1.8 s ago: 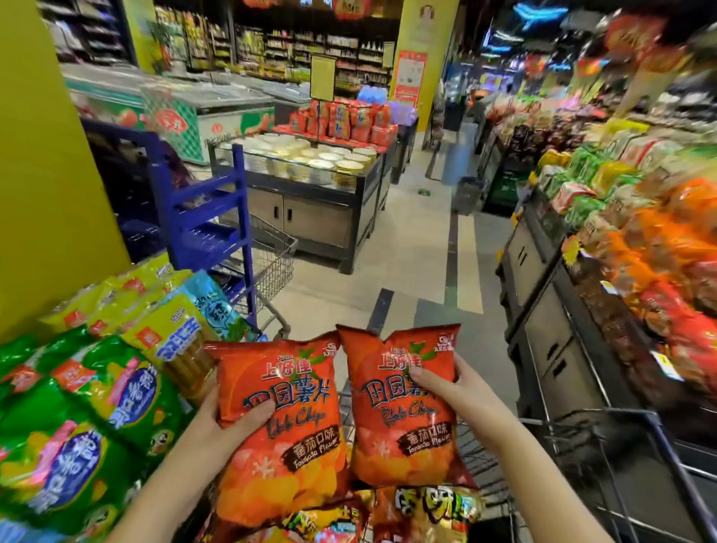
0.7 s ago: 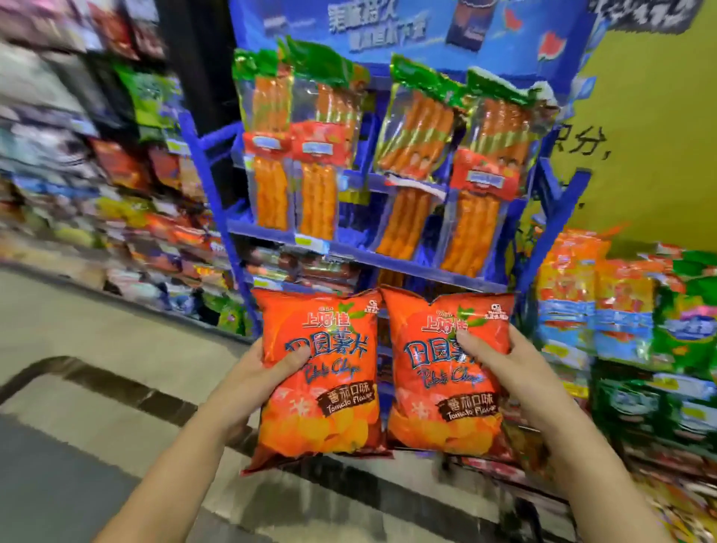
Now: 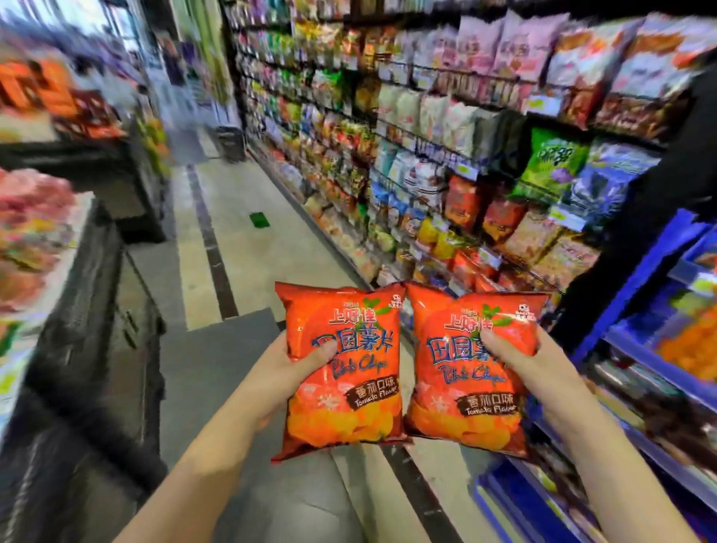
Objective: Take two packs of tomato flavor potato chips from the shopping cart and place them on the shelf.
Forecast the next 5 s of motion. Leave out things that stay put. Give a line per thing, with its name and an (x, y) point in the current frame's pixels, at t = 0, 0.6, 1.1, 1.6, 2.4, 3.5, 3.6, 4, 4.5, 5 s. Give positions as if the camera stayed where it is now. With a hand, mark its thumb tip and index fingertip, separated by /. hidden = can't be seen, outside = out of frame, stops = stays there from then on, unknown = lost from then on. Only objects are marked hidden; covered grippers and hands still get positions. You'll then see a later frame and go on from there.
red tomato flavor potato chips bag: (343, 369) (354, 244) (378, 204) (397, 180) (427, 192) (430, 203) (430, 202) (431, 202) (431, 201) (441, 187)
red tomato flavor potato chips bag: (470, 369) (434, 248) (437, 218) (445, 196) (471, 213) (491, 215) (493, 214) (490, 216) (489, 216) (479, 212)
left hand: (343, 345)/(333, 323) (349, 230)/(348, 225) (378, 193)/(378, 194) (396, 175)/(399, 171) (425, 188)/(430, 186) (425, 196)/(431, 200) (425, 194)/(432, 199) (426, 195)/(433, 198) (427, 195)/(434, 197) (434, 189)/(442, 182)
right hand: (482, 338)/(487, 318) (440, 218)/(450, 212) (439, 196)/(454, 198) (446, 182)/(464, 183) (472, 207)/(487, 206) (486, 215)/(499, 211) (491, 215)/(504, 211) (488, 207)/(503, 213) (485, 204)/(510, 219) (446, 192)/(466, 193)

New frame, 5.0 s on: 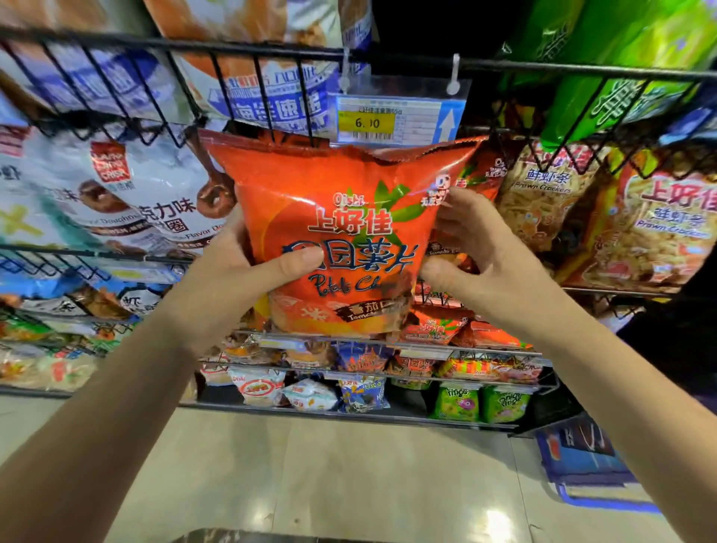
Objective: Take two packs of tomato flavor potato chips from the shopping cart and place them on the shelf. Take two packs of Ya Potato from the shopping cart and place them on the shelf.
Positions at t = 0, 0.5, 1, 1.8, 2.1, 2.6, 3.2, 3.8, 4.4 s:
red tomato flavor potato chips bag: (339, 233) (335, 200) (315, 214) (324, 213) (324, 213) (326, 214) (332, 204) (332, 204) hidden
left hand: (325, 259)/(303, 200) (305, 252)/(267, 185) (291, 231)/(262, 180) (299, 212)/(271, 191) (295, 214)/(272, 193) (298, 221)/(277, 211) (410, 273)/(393, 172) unknown
right hand: (417, 260)/(424, 197) (358, 243)/(403, 178) (336, 234)/(373, 194) (342, 220)/(390, 207) (339, 223)/(383, 210) (338, 227)/(377, 223) (490, 284)/(501, 185) unknown

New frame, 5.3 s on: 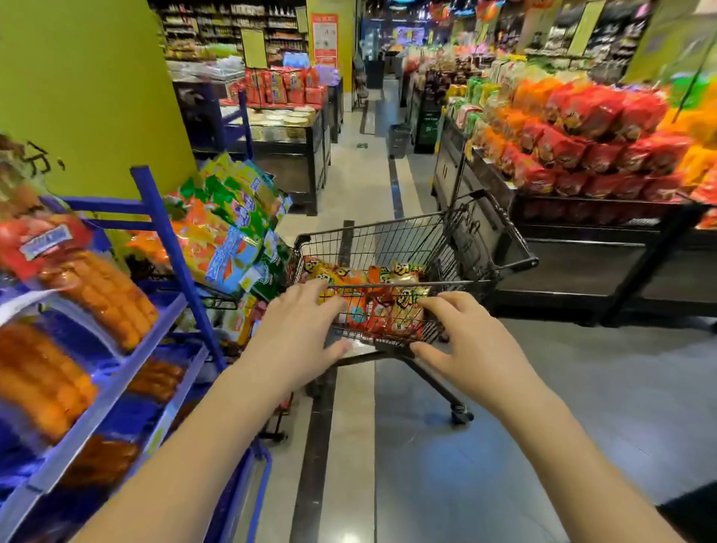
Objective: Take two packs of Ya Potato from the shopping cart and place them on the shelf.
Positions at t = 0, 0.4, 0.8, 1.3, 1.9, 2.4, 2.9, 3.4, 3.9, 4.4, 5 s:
gold Ya Potato snack bag: (408, 311) (408, 311) (408, 311) (408, 311) (408, 311) (406, 311) (402, 313) (376, 288) (365, 286) (361, 276) (356, 220)
gold Ya Potato snack bag: (406, 277) (406, 277) (406, 277) (406, 277) (406, 277) (406, 277) (406, 277) (406, 277) (404, 280) (402, 276) (408, 209)
left hand: (354, 340)/(348, 300) (372, 282)/(367, 256) (392, 256)/(385, 241) (384, 249)/(381, 241) (392, 280)/(390, 274) (410, 302)/(392, 299) (407, 295)/(392, 295) (385, 261)/(365, 271) (368, 259)/(352, 267) (369, 249)/(353, 257) (364, 193)/(346, 203)
right hand: (409, 344)/(418, 295) (404, 279)/(412, 252) (420, 246)/(422, 230) (403, 243)/(408, 234) (411, 270)/(415, 265) (419, 279)/(423, 274) (419, 279)/(426, 266) (406, 275)/(419, 275) (396, 277)/(414, 288) (398, 275)/(406, 286) (407, 213)/(415, 213)

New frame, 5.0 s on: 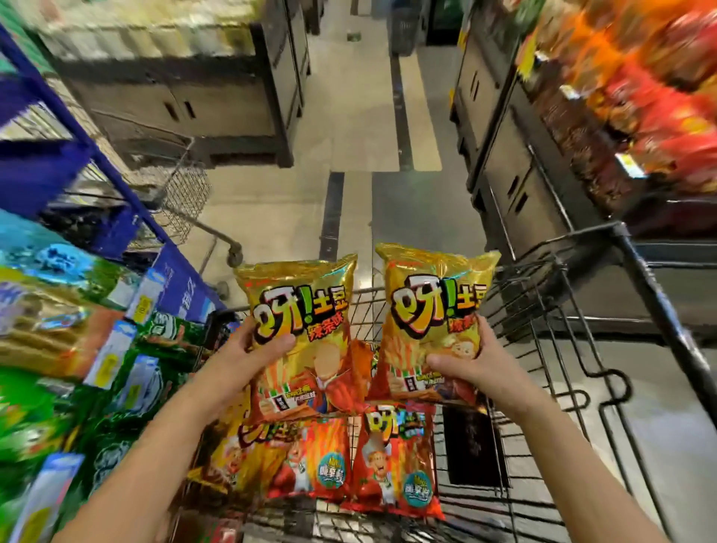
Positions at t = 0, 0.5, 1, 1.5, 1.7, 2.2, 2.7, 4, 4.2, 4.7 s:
gold Ya Potato snack bag: (303, 338) (160, 299) outside hidden hidden hidden hidden hidden hidden hidden
gold Ya Potato snack bag: (431, 325) (395, 238) (299, 351) hidden hidden hidden hidden hidden hidden hidden
left hand: (305, 324)/(272, 306) (98, 322)/(131, 252) unknown
right hand: (430, 369)/(447, 318) (423, 271)/(420, 212) (335, 419)/(313, 294) unknown

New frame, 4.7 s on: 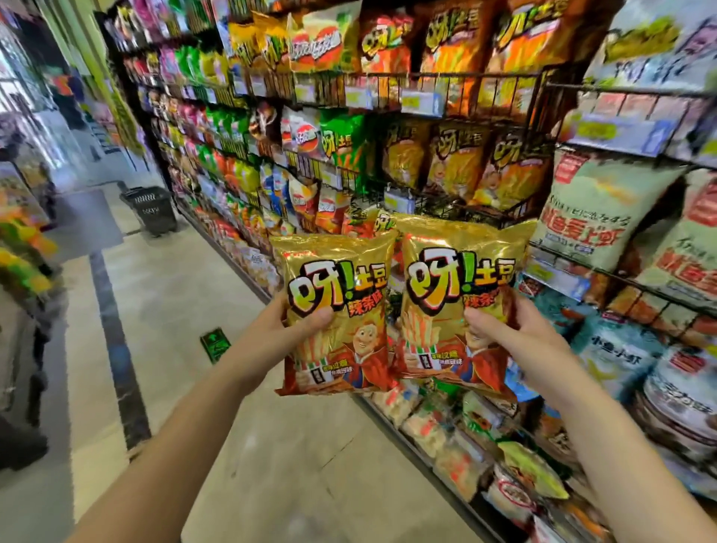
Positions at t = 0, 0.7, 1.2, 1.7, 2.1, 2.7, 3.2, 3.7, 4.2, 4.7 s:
gold Ya Potato snack bag: (335, 312) (326, 225) (350, 221) (363, 226) (368, 236) (369, 239) (373, 244) (378, 244) (376, 245) (374, 225)
gold Ya Potato snack bag: (457, 302) (432, 261) (448, 259) (467, 262) (475, 276) (477, 280) (469, 277) (472, 278) (466, 279) (454, 267)
left hand: (332, 312)/(325, 288) (336, 230)/(337, 219) (358, 232)/(366, 222) (364, 237)/(373, 228) (366, 248)/(373, 241) (366, 246)/(375, 241) (370, 257)/(377, 247) (375, 259)/(380, 248) (380, 257)/(387, 245) (382, 240)/(391, 228)
right hand: (468, 307)/(477, 283) (420, 259)/(461, 253) (430, 262)/(465, 269) (444, 271)/(474, 282) (462, 294)/(471, 292) (460, 292)/(476, 293) (452, 289)/(472, 289) (461, 268)/(491, 270) (457, 270)/(485, 277) (421, 261)/(435, 264)

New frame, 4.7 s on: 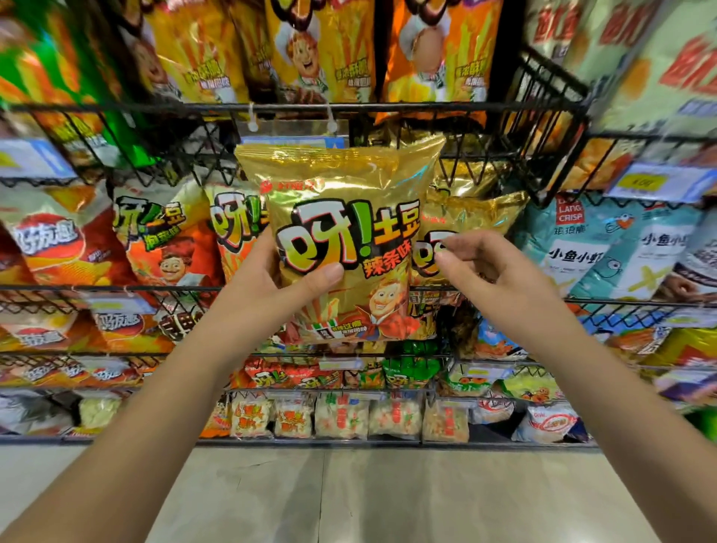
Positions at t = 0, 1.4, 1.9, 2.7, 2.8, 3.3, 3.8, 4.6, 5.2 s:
gold Ya Potato snack bag: (345, 241) (323, 225) (333, 230) (367, 159) (367, 159) hidden hidden hidden hidden
left hand: (342, 262)/(316, 220) (311, 227)/(299, 213) (320, 233)/(297, 218) (472, 270)/(462, 183) (572, 279)/(570, 172) unknown
right hand: (438, 261)/(442, 247) (359, 232)/(371, 245) (367, 245)/(384, 244) (529, 285)/(549, 196) (655, 313)/(678, 200) unknown

